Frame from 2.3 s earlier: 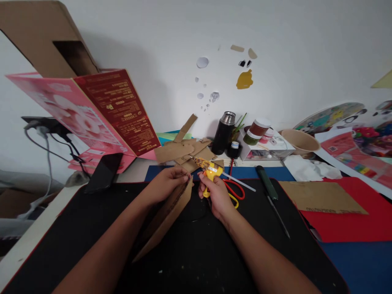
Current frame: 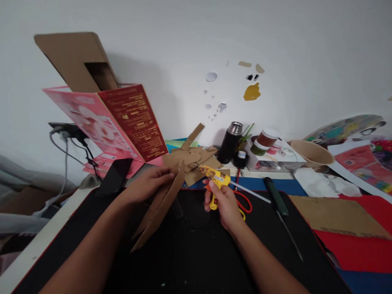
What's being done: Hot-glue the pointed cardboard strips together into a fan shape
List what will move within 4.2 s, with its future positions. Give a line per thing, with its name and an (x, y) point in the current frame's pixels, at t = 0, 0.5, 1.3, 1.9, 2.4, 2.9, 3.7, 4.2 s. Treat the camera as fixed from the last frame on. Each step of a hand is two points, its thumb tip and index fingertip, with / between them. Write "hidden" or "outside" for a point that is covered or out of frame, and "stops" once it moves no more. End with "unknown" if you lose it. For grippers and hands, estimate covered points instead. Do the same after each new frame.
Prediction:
yellow hot glue gun: (219, 180) (212, 182) stops
right hand: (211, 180)/(203, 184) (203, 185)/(205, 207) (202, 186)/(201, 203) (203, 185)/(202, 202) (202, 186)/(202, 204) (203, 185)/(206, 207) (203, 184)/(207, 209) (203, 184)/(205, 206)

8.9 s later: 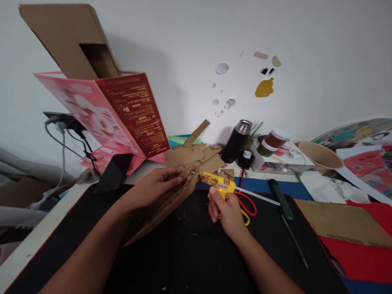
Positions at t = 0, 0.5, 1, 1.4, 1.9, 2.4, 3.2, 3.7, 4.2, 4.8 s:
yellow hot glue gun: (222, 185) (221, 186) (222, 185) (221, 185) (222, 185) (224, 185) (226, 184) (228, 184) (230, 182) (173, 209)
bundle of pointed cardboard strips: (166, 207) (165, 208) (165, 208) (165, 208) (165, 208) (165, 209) (167, 209) (168, 209) (169, 210) (74, 189)
left hand: (185, 179)/(192, 174) (185, 180)/(192, 175) (186, 180)/(192, 175) (186, 181)/(193, 175) (186, 180)/(192, 180) (186, 181)/(192, 180) (188, 182)/(192, 182) (188, 183)/(193, 182) (189, 186)/(194, 184) (89, 146)/(106, 131)
right hand: (210, 186)/(209, 206) (208, 186)/(212, 211) (209, 187)/(214, 214) (209, 186)/(212, 210) (210, 185)/(212, 208) (211, 185)/(212, 209) (213, 183)/(213, 204) (214, 182)/(213, 202) (219, 180)/(214, 193) (170, 214)/(172, 210)

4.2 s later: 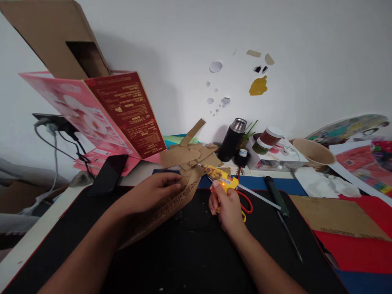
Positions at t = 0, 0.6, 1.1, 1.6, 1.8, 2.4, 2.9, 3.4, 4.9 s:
yellow hot glue gun: (225, 181) (168, 211) (142, 197) (133, 214) (142, 208) stops
bundle of pointed cardboard strips: (165, 211) (63, 193) (37, 193) (100, 202) (140, 206) (180, 225) (175, 225) (174, 229) (175, 233)
left hand: (185, 186)/(190, 184) (78, 148)/(96, 133) (52, 142)/(74, 142) (118, 151)/(133, 148) (156, 165)/(163, 164) (193, 189)/(193, 185) (192, 185)/(190, 187) (195, 185)/(195, 188) (193, 186)/(199, 186)
right hand: (215, 179)/(210, 192) (166, 215)/(169, 211) (145, 204)/(153, 192) (147, 217)/(149, 206) (166, 207)/(164, 209) (203, 186)/(199, 190) (203, 186)/(200, 193) stops

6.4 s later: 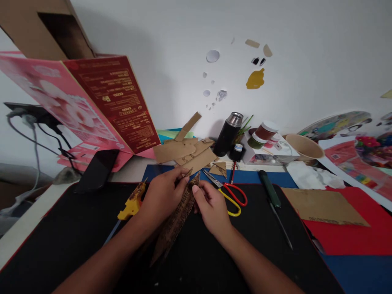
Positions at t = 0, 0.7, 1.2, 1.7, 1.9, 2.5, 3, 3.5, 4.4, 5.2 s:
bundle of pointed cardboard strips: (175, 220) (183, 227) (187, 227) (192, 227) (196, 227) (198, 225) (196, 229) stops
left hand: (186, 178)/(191, 174) (190, 178)/(192, 179) (191, 180)/(194, 181) (194, 182)/(193, 184) (194, 182)/(192, 183) (195, 180)/(195, 183) (198, 183)/(199, 184) (198, 183)/(199, 180) (197, 184)/(199, 176) (196, 184)/(201, 177)
right hand: (193, 187)/(191, 193) (195, 186)/(196, 196) (196, 186)/(199, 196) (199, 186)/(201, 194) (200, 185)/(201, 192) (202, 185)/(204, 189) (202, 188)/(204, 190) stops

